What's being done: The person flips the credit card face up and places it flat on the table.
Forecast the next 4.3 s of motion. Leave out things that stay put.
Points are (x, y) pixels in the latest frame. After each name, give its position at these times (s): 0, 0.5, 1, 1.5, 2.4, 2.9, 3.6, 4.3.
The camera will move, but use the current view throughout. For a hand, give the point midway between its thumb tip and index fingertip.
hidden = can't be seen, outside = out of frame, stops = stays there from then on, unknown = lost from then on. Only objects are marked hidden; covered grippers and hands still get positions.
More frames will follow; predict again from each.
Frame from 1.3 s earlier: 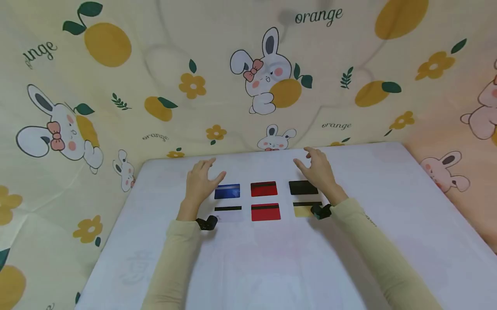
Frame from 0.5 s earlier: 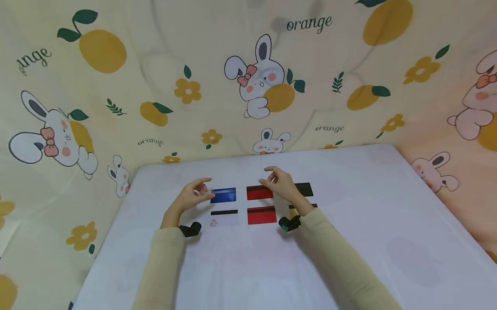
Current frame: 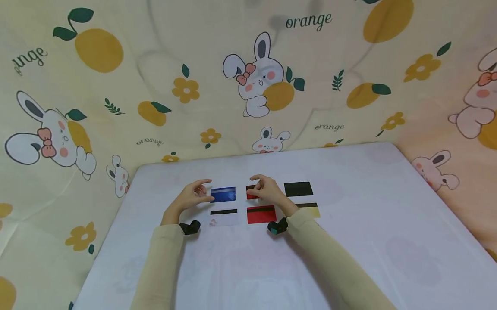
right hand: (254, 185) (240, 194) (236, 193) (237, 193) (237, 194) (237, 194) (237, 192) (236, 189)

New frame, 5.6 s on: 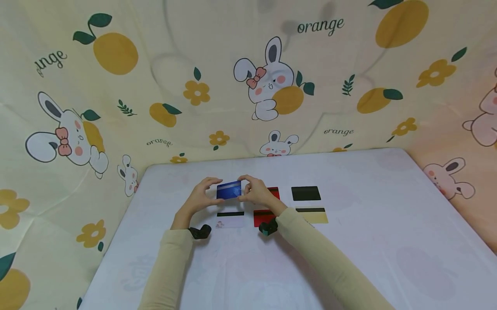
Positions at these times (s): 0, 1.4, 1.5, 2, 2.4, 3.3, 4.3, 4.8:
left hand: (228, 190) (239, 192) (239, 192) (238, 191) (238, 188) (236, 186) (237, 183) (235, 180)

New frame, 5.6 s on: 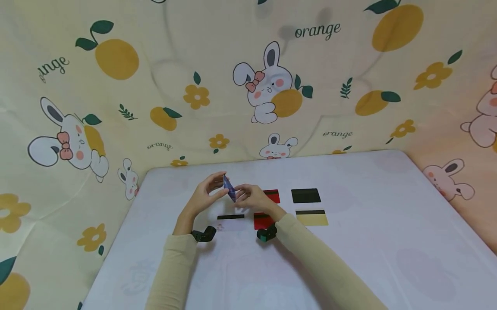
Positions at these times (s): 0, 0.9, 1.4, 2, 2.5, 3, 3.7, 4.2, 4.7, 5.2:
blue credit card: (229, 189) (228, 189) (229, 190) (229, 191) (229, 192) (229, 193) (230, 196) stops
left hand: (231, 181) (226, 183) (226, 185) (225, 187) (224, 189) (223, 192) (225, 196) stops

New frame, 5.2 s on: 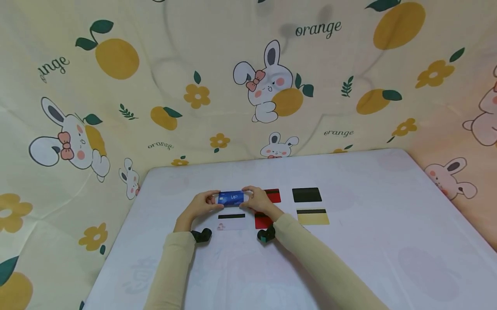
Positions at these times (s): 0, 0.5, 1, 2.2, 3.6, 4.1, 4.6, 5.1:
left hand: (227, 199) (227, 200) (228, 200) (226, 202) (225, 220) stops
right hand: (245, 198) (246, 199) (246, 199) (247, 198) (247, 221) stops

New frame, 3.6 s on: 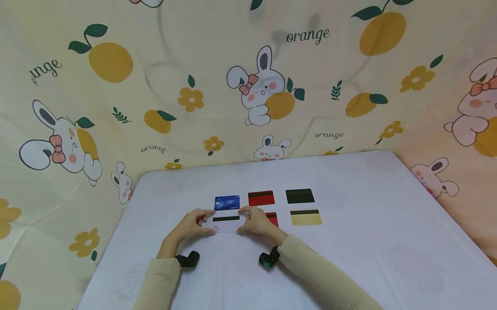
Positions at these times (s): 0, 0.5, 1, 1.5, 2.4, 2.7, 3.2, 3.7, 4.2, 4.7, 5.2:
pale pink credit card: (226, 225) (226, 225) (226, 225) (226, 223) (225, 219) (225, 218) (225, 218) (225, 218) (224, 218) (222, 217) (222, 215)
left hand: (220, 222) (220, 224) (220, 223) (222, 223) (221, 220) (221, 219) (224, 217) (233, 219) (235, 219) (232, 215) (231, 208)
right hand: (242, 222) (242, 223) (242, 224) (242, 224) (240, 219) (239, 218) (238, 218) (237, 218) (236, 218) (233, 217) (231, 218)

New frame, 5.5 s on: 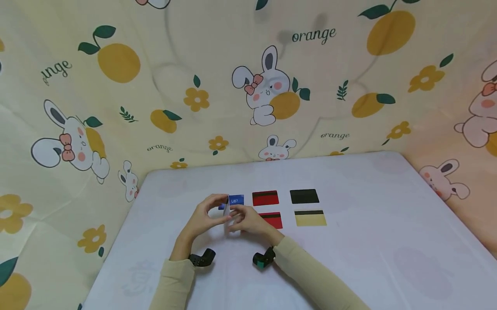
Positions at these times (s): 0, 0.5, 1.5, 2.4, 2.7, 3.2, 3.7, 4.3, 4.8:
left hand: (234, 207) (233, 206) (229, 204) (225, 205) (224, 206) (223, 210) (223, 213) (222, 219) (223, 220)
right hand: (232, 218) (229, 219) (232, 219) (237, 218) (239, 217) (241, 217) (244, 217) stops

